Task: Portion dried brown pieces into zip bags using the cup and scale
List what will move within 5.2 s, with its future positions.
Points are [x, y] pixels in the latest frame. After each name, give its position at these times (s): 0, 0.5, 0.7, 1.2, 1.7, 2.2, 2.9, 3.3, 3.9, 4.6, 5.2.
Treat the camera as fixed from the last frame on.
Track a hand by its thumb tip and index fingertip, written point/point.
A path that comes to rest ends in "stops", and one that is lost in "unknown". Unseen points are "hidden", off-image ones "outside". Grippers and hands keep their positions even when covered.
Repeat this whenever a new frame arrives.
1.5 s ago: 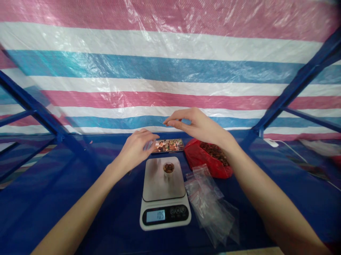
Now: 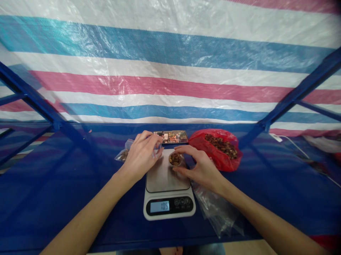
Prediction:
small clear plastic cup: [176, 161] [172, 156] [170, 154] [167, 147] [155, 144] [163, 123] [188, 151] hidden hidden hidden hidden
small clear zip bag: [157, 149] [160, 153] [159, 152] [156, 151] [152, 150] [146, 145] [151, 143] [166, 160] [172, 163] [176, 161] [181, 166]
left hand: [159, 146]/[161, 143] [160, 149]/[164, 147] [159, 150]/[163, 146] [158, 150]/[160, 145] [159, 146]/[158, 142] [163, 140]/[158, 138] [158, 133]/[154, 136] [174, 142]/[166, 149] [170, 142]/[171, 149] [172, 144]/[173, 151] [179, 151]/[177, 161]
right hand: [175, 168]/[173, 155] [173, 164]/[172, 150] [171, 162]/[172, 149] [170, 152]/[167, 145] [161, 142]/[149, 145] [167, 127]/[159, 120] [187, 156]/[189, 158] [183, 144]/[182, 151] [184, 146]/[183, 158] [187, 145]/[185, 155] [181, 151]/[182, 160]

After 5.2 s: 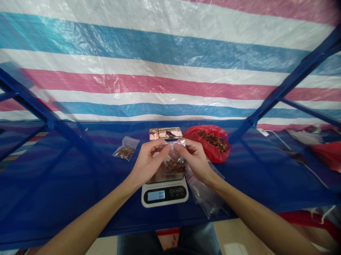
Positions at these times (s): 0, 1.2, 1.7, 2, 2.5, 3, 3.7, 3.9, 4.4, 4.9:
small clear zip bag: [174, 157] [147, 129] [128, 143] [124, 153] stops
left hand: [172, 145]/[171, 154] [131, 120]/[133, 124] [132, 136]/[126, 136] [116, 132]/[109, 138] [106, 135]/[90, 141] [109, 137]/[95, 141] [109, 138]/[113, 130] [107, 140]/[113, 134] [122, 145]/[128, 148] [122, 145]/[129, 146]
right hand: [174, 145]/[175, 153] [211, 119]/[205, 121] [204, 141]/[197, 139] [203, 139]/[197, 137] [204, 139]/[198, 137] [207, 142]/[199, 137] [206, 140]/[197, 139] [207, 140]/[196, 139] [206, 138]/[198, 140] [208, 134]/[205, 137]

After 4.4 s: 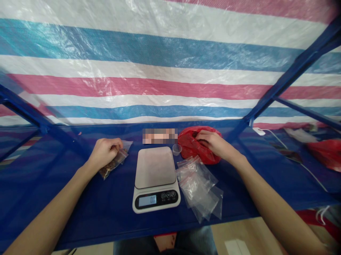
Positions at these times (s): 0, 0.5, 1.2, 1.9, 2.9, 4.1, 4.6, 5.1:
right hand: [200, 140]/[192, 142] [201, 136]/[199, 139] [178, 146]/[176, 148] [176, 149]/[174, 153] [175, 147]/[171, 150] [183, 160]/[183, 162] [187, 139]/[183, 136] [201, 143]/[193, 137]

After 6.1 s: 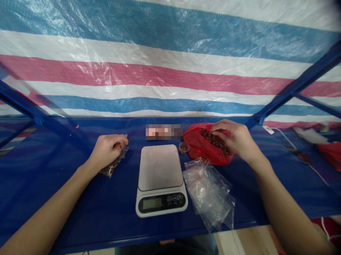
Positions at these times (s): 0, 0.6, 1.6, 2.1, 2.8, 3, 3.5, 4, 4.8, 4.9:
right hand: [215, 131]/[212, 134] [185, 146]/[181, 151] [187, 158]/[185, 158] [184, 162]/[178, 158] [183, 160]/[181, 159] [183, 160]/[182, 160] [187, 151]/[184, 149] [187, 142]/[182, 139] [221, 198]/[209, 187] [220, 215]/[209, 197]

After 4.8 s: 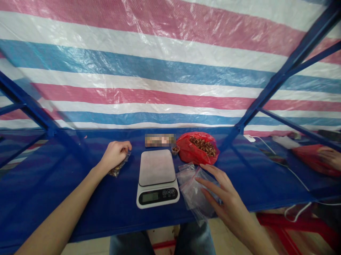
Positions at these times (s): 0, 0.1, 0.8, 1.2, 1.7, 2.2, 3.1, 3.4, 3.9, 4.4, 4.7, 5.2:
right hand: [205, 188]/[195, 180] [205, 204]/[195, 189] [213, 160]/[208, 152] [207, 150]/[200, 152] [195, 137]/[196, 140] [175, 146]/[173, 146] [176, 148]/[171, 149] [176, 148]/[170, 148] [181, 142]/[175, 137] [195, 142]/[191, 143] [195, 143]/[189, 142] [191, 137]/[190, 134]

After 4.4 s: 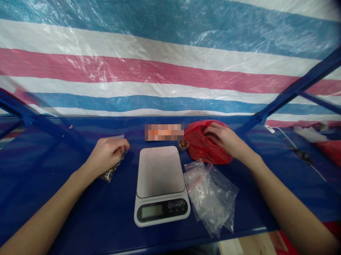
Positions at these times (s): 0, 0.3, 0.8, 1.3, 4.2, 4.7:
right hand: [208, 134]/[203, 136] [208, 136]/[200, 134] [207, 130]/[205, 127] [187, 142]/[180, 143] [181, 155]/[179, 155] [182, 154]/[180, 158]

